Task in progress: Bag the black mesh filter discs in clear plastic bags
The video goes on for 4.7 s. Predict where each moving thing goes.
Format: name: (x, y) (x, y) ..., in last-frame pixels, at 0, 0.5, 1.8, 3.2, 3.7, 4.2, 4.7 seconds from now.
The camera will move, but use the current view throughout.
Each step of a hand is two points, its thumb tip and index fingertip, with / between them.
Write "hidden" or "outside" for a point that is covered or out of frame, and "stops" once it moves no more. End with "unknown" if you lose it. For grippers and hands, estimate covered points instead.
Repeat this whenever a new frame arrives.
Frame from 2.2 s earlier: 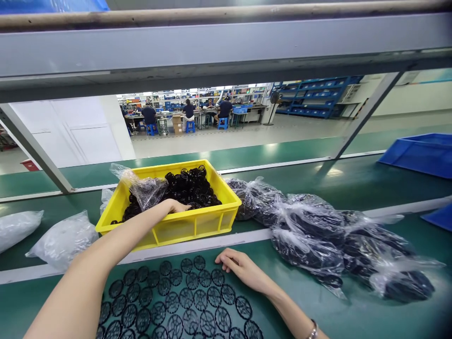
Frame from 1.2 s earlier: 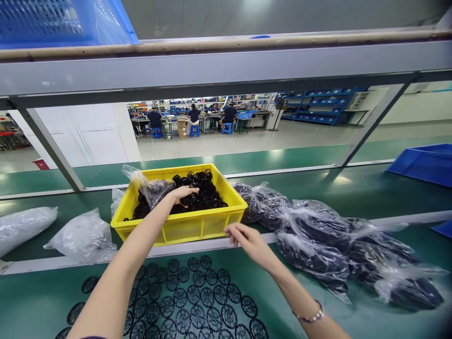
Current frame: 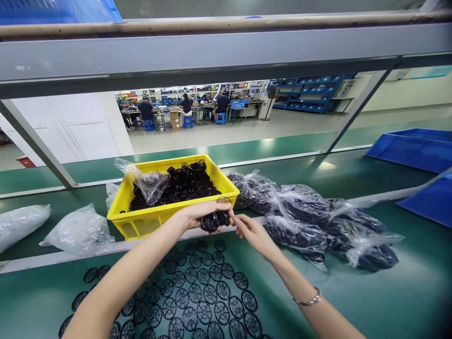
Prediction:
first handful of black mesh discs: (214, 220) (231, 250) (225, 237) (226, 234) (238, 240) (242, 243) (243, 241)
left hand: (234, 206)/(233, 216) (252, 240)/(248, 249) (237, 226)/(243, 222) (233, 223)/(235, 225) (240, 226)/(243, 227) (249, 232)/(251, 235) (252, 227)/(253, 232)
right hand: (232, 221)/(230, 227) (247, 223)/(242, 228) (244, 235)/(244, 233) (255, 242)/(251, 240) (250, 250)/(245, 244) (255, 250)/(249, 247) (258, 230)/(256, 237)

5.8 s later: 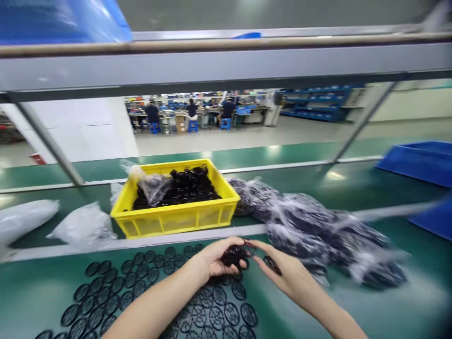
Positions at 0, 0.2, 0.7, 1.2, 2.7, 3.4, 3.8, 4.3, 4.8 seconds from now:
first handful of black mesh discs: (234, 255) (203, 268) outside (6, 329) (182, 280) (238, 276) (226, 264) (240, 280) (221, 265)
black mesh filter disc: (249, 249) (217, 250) (44, 307) outside hidden hidden hidden hidden hidden
black mesh filter disc: hidden hidden hidden hidden (256, 277) (249, 267) (245, 261) stops
left hand: (246, 243)/(248, 247) (212, 256)/(216, 255) outside (9, 306)/(23, 305) (193, 253)/(197, 257) (252, 262)/(253, 268) (235, 248)/(236, 251) (249, 255)/(250, 265) (226, 247)/(229, 249)
right hand: (258, 259)/(249, 246) (229, 262)/(212, 254) (32, 311)/(58, 308) outside (251, 273)/(249, 269) (246, 281)/(241, 281) (262, 266)/(265, 268) (246, 277)/(244, 275) (251, 236)/(248, 237)

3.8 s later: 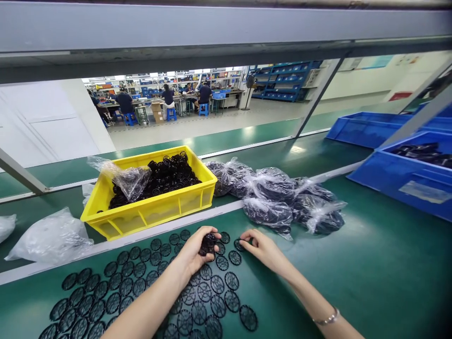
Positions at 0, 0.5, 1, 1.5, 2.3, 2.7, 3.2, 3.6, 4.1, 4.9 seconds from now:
first handful of black mesh discs: (208, 244) (220, 255) (204, 245) (199, 243) (213, 247) (208, 246) (217, 254) (227, 267) (217, 263) (252, 287)
black mesh filter disc: hidden hidden (225, 216) (222, 223) (222, 228) stops
black mesh filter disc: hidden hidden hidden hidden hidden hidden hidden (229, 254) (246, 236) hidden
left hand: (214, 227)/(216, 230) (227, 231)/(229, 240) (207, 229)/(210, 230) (202, 227)/(205, 228) (216, 225)/(222, 235) (214, 231)/(215, 232) (225, 234)/(226, 241) (238, 252)/(238, 265) (227, 244)/(230, 251) (262, 265)/(275, 279)
right hand: (240, 238)/(242, 239) (224, 251)/(223, 250) (229, 213)/(226, 215) (233, 227)/(225, 227) (216, 240)/(218, 240) (228, 225)/(233, 226) (226, 251)/(222, 248) (233, 257)/(228, 253) (246, 234)/(246, 233) (266, 290)/(261, 286)

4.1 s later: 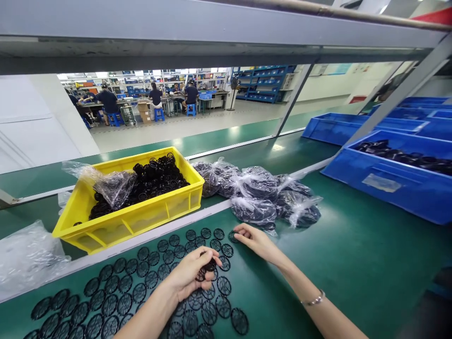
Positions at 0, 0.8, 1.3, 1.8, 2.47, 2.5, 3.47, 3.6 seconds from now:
first handful of black mesh discs: (206, 269) (240, 291) (245, 303) (212, 285) (219, 293) (222, 294) (226, 277) (233, 283)
black mesh filter disc: hidden hidden (260, 296) (265, 275) hidden hidden (226, 243) (226, 243)
left hand: (215, 248)/(218, 255) (250, 267)/(262, 279) (258, 283)/(267, 295) (220, 260)/(232, 270) (236, 273)/(235, 288) (239, 275)/(236, 291) (221, 242)/(239, 258) (225, 245)/(244, 261)
right hand: (233, 235)/(234, 233) (254, 293)/(249, 289) (274, 308)/(271, 313) (267, 272)/(260, 269) (240, 278)/(238, 284) (239, 279)/(236, 285) (245, 287)/(238, 277) (236, 297)/(228, 282)

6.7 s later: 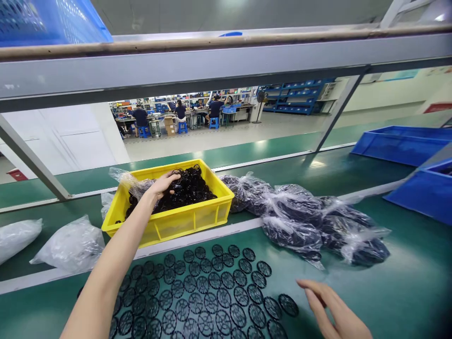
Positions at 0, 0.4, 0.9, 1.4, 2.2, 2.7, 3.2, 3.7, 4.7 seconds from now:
second handful of black mesh discs: hidden (228, 249) (233, 266) (222, 269) (249, 297) (234, 281) (225, 289) (210, 303) (206, 283)
black mesh filter disc: hidden hidden (262, 258) (281, 276) (297, 283) (325, 295) hidden hidden hidden
left hand: (184, 176)/(182, 176) (237, 237)/(238, 236) (242, 249)/(243, 250) (232, 253)/(233, 257) (267, 283)/(268, 283) (248, 266)/(248, 269) (235, 270)/(238, 274) (221, 274)/(224, 287) (204, 251)/(213, 263)

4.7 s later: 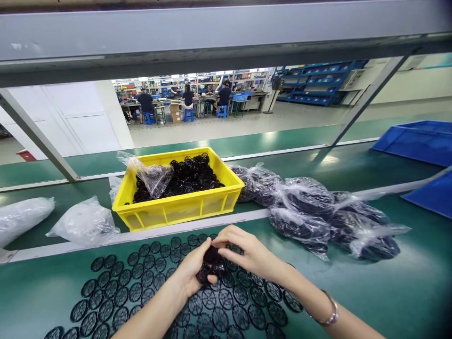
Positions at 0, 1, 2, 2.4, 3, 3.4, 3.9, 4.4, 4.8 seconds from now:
second handful of black mesh discs: (213, 265) (213, 271) (207, 266) (207, 268) (217, 273) (222, 276) (218, 274) (216, 269) (216, 266)
black mesh filter disc: hidden (225, 250) (208, 230) stops
black mesh filter disc: hidden hidden (212, 245) (219, 229) stops
left hand: (212, 235)/(220, 247) (221, 242)/(222, 252) (208, 238)/(215, 246) (205, 242)/(216, 247) (218, 235)/(228, 249) (220, 240)/(232, 255) (212, 241)/(227, 252) (209, 239)/(223, 248) (213, 238)/(225, 245)
right hand: (221, 248)/(214, 244) (222, 240)/(225, 248) (212, 238)/(212, 244) (216, 224)/(219, 223) (221, 251)/(217, 252) (227, 264)/(221, 260) (228, 231)/(225, 233) (233, 239)/(231, 238) (237, 231)/(232, 230)

